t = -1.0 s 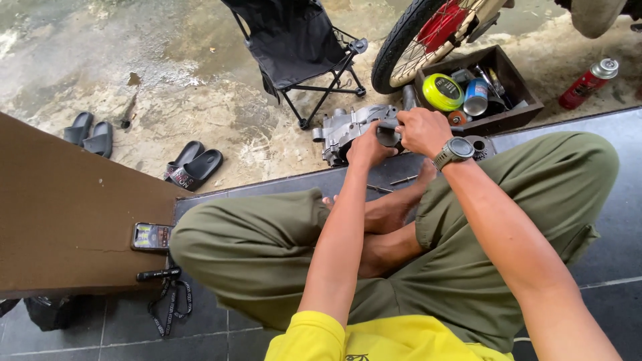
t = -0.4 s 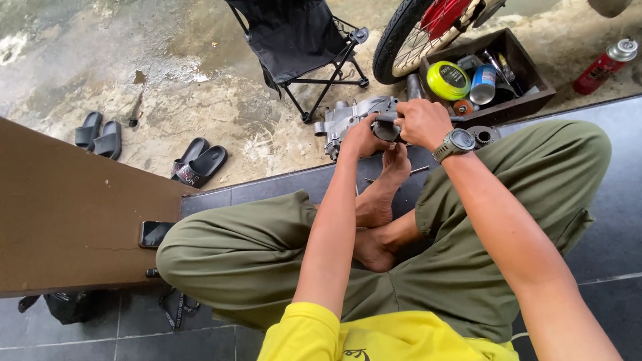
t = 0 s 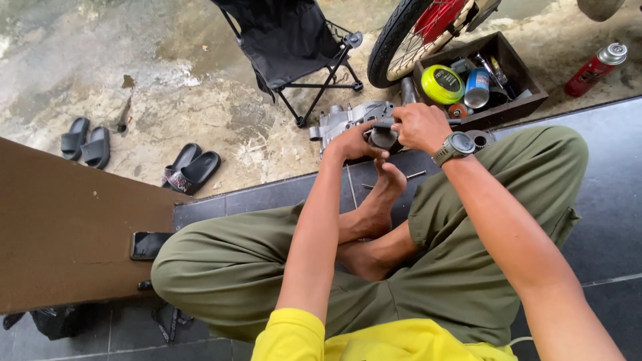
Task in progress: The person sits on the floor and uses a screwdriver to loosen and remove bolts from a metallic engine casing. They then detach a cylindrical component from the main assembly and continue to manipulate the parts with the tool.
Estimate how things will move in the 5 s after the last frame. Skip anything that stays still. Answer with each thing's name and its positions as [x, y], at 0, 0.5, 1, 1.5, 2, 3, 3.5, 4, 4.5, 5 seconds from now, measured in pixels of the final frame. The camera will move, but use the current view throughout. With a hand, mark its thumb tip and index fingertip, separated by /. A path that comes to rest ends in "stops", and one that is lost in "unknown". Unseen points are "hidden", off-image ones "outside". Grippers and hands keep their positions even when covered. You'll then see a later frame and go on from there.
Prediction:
left hand: [390, 156]/[383, 126] [396, 150]/[385, 122] [395, 145]/[382, 118] stops

